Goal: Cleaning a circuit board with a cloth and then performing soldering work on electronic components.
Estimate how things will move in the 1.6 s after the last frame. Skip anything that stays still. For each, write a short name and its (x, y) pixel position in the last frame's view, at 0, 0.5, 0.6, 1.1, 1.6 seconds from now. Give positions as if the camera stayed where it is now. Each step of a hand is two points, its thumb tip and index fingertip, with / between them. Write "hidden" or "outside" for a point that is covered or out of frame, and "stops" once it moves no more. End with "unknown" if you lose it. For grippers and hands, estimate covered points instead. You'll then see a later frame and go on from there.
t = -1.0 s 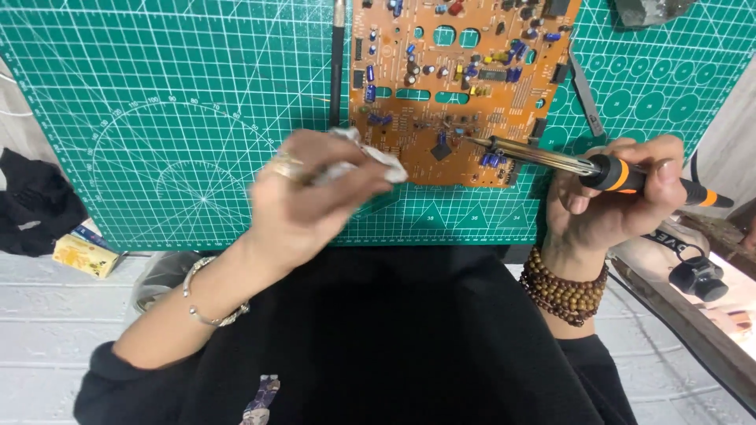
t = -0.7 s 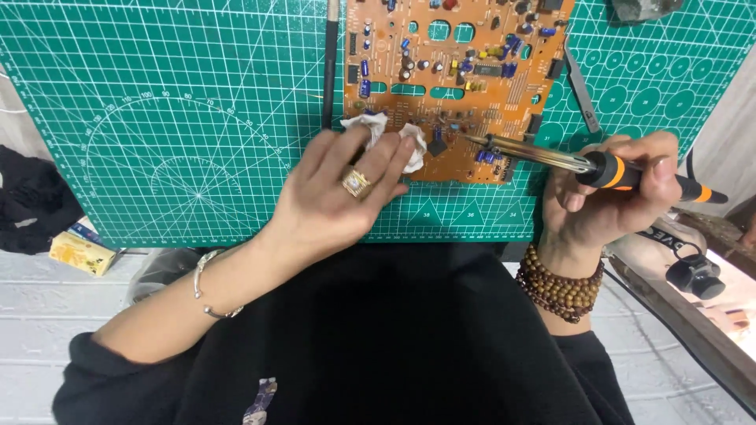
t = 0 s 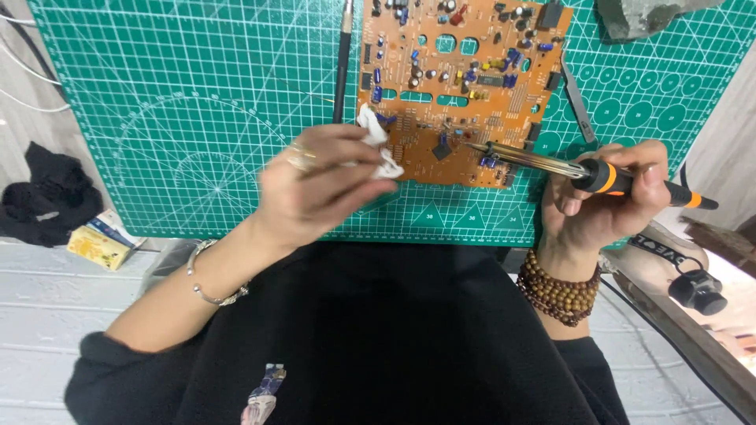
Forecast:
crumpled white cloth: (378, 144) (405, 136) (405, 133) (413, 159) (402, 168)
left hand: (390, 176)/(370, 174) (406, 167)/(419, 148) (407, 178)/(415, 146) (399, 189)/(418, 167) (389, 184)/(395, 170)

